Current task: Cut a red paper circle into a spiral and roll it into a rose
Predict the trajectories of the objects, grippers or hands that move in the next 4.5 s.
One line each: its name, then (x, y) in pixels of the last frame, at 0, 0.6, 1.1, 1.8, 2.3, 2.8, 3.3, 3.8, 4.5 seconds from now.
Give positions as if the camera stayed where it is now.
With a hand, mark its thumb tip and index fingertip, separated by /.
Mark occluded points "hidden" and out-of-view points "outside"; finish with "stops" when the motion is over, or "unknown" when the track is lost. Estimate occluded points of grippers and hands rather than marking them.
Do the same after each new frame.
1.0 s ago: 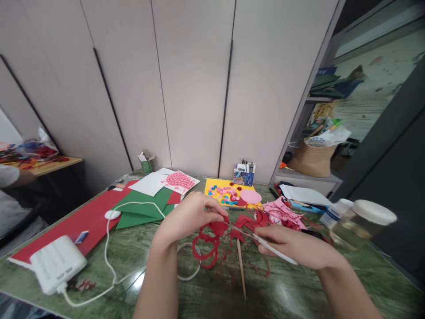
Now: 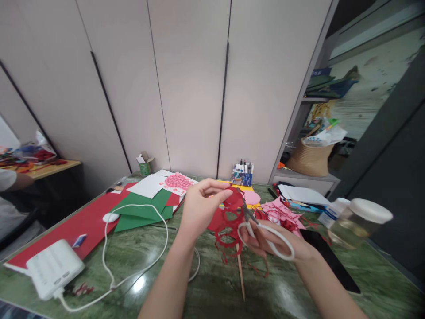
red paper spiral: (228, 219) (228, 219) (225, 220) (219, 220) (212, 226) (207, 232) (216, 221) (214, 226) (211, 229)
left hand: (231, 192)/(229, 188) (232, 193)/(230, 188) (229, 193)/(229, 188) (226, 193)/(229, 188) (223, 200)/(229, 198) (219, 211)/(227, 213) (220, 194)/(226, 190) (223, 200)/(230, 199) (220, 203)/(228, 205)
right hand: (260, 231)/(246, 242) (251, 228)/(245, 236) (250, 229)/(250, 240) (250, 231)/(254, 242) (253, 234)/(259, 246) (252, 241)/(256, 250) (254, 230)/(262, 241) (254, 232)/(257, 243) (253, 238)/(252, 246)

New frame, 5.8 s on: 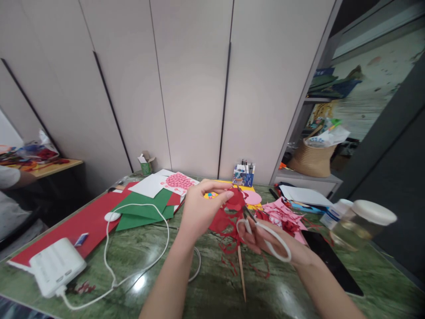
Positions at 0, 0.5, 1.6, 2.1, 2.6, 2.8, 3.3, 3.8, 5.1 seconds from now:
red paper spiral: (228, 215) (227, 215) (220, 220) (216, 222) (224, 217) (224, 218) (220, 220) (216, 225) (215, 220)
left hand: (232, 192)/(231, 184) (229, 192)/(229, 191) (224, 192)/(227, 191) (220, 194)/(226, 194) (223, 189)/(226, 186) (224, 192)/(228, 189) (221, 194)/(229, 192) (222, 198)/(224, 192) (222, 193)/(225, 192)
right hand: (256, 229)/(248, 240) (254, 229)/(245, 240) (250, 231)/(251, 242) (247, 232)/(250, 243) (245, 226)/(245, 234) (246, 226)/(247, 236) (248, 231)/(249, 240) (252, 234)/(257, 246) (254, 230)/(263, 242)

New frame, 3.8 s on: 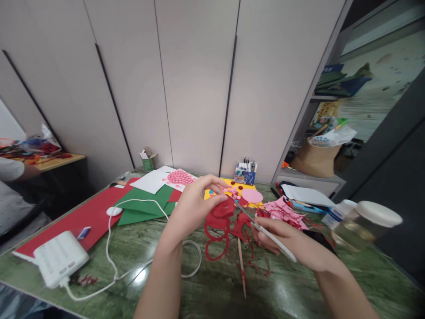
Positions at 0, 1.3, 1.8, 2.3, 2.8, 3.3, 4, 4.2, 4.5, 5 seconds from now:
red paper spiral: (219, 222) (218, 217) (221, 219) (219, 217) (234, 212) (234, 212) (229, 217) (228, 217) (223, 220) (214, 215)
left hand: (225, 196)/(227, 189) (226, 191)/(228, 189) (229, 193)/(229, 200) (229, 193)/(229, 199) (235, 185)/(237, 190) (235, 185)/(236, 193) (232, 186)/(233, 193) (231, 188)/(232, 193) (228, 189)/(227, 195) (225, 200)/(223, 205)
right hand: (255, 232)/(260, 244) (257, 229)/(266, 241) (255, 232)/(260, 241) (255, 231)/(257, 241) (261, 224)/(245, 234) (255, 223)/(246, 232) (253, 226)/(250, 237) (252, 227)/(251, 238) (250, 229)/(249, 239) (249, 232)/(256, 243)

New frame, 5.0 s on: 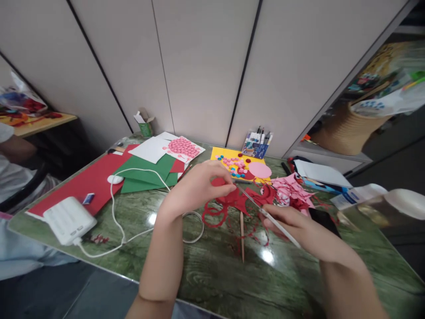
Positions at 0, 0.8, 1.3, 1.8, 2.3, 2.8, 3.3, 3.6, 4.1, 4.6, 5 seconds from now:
red paper spiral: (220, 200) (227, 210) (216, 240) (227, 252) (229, 258) (235, 248) stops
white-handled scissors: (264, 213) (291, 241) (362, 189) (307, 200) (262, 221) (279, 226) (281, 229) stops
wooden stick: (242, 236) (242, 236) (242, 236) (242, 236) (260, 214) (266, 215) stops
thin red paper trimmings: (259, 232) (259, 232) (335, 197) hidden hidden hidden hidden hidden hidden hidden hidden
left hand: (236, 186)/(233, 192) (219, 185)/(216, 192) (202, 208)/(199, 215) (228, 238)/(224, 235) (225, 271)/(231, 261) (230, 290)/(227, 249) (249, 287)/(232, 245) (230, 295)/(231, 262) (227, 287)/(229, 257) (223, 273)/(228, 250) (228, 252)/(228, 233)
right hand: (261, 222)/(265, 231) (283, 252)/(292, 247) (344, 191)/(341, 188) (295, 208)/(301, 209) (267, 230)/(268, 229) (284, 233)/(286, 229) (244, 260)/(239, 241) (240, 263)/(237, 240) (240, 261)/(242, 239) (244, 261)/(239, 244) (242, 263)/(242, 239)

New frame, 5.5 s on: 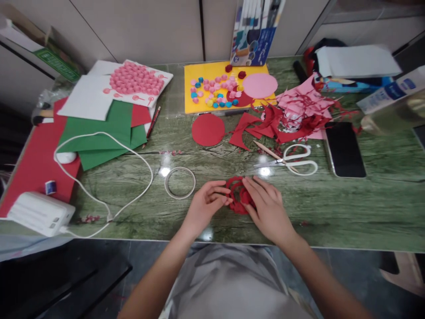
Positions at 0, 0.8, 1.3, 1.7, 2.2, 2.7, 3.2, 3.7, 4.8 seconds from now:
red paper spiral: (238, 195) (243, 198) (239, 200) (244, 198) (239, 185) (234, 188) stops
left hand: (226, 197)/(224, 185) (237, 208)/(233, 191) (227, 203)/(227, 186) (229, 205)/(228, 187) (223, 184)/(225, 172) (225, 182)/(230, 171) (224, 179)/(228, 172) (218, 178)/(224, 175) unknown
right hand: (247, 202)/(244, 181) (247, 202)/(244, 179) (250, 205)/(244, 181) (252, 197)/(251, 177) (249, 199)/(249, 188) (248, 208)/(237, 200) (241, 191)/(235, 186) (244, 196)/(235, 186) (253, 205)/(246, 200)

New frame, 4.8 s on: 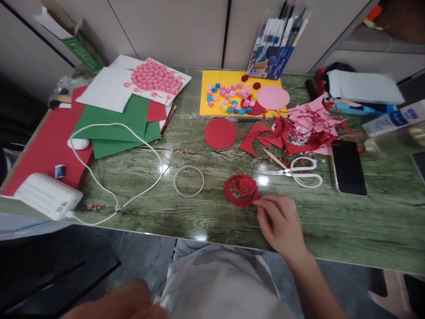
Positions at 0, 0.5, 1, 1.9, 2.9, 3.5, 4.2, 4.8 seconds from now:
thin white tape roll: (189, 181) (189, 181) (189, 181) (218, 190) (221, 191) (223, 193) (184, 172) (184, 172)
small piece of white tape: hidden hidden hidden hidden hidden hidden (265, 198) (243, 211)
right hand: (261, 209)/(254, 204) (254, 209)/(246, 203) (252, 211)/(245, 205) (238, 210)/(234, 192) (248, 204)/(241, 198) (245, 210)/(244, 214) (276, 211)/(267, 199) (254, 232)/(245, 211)

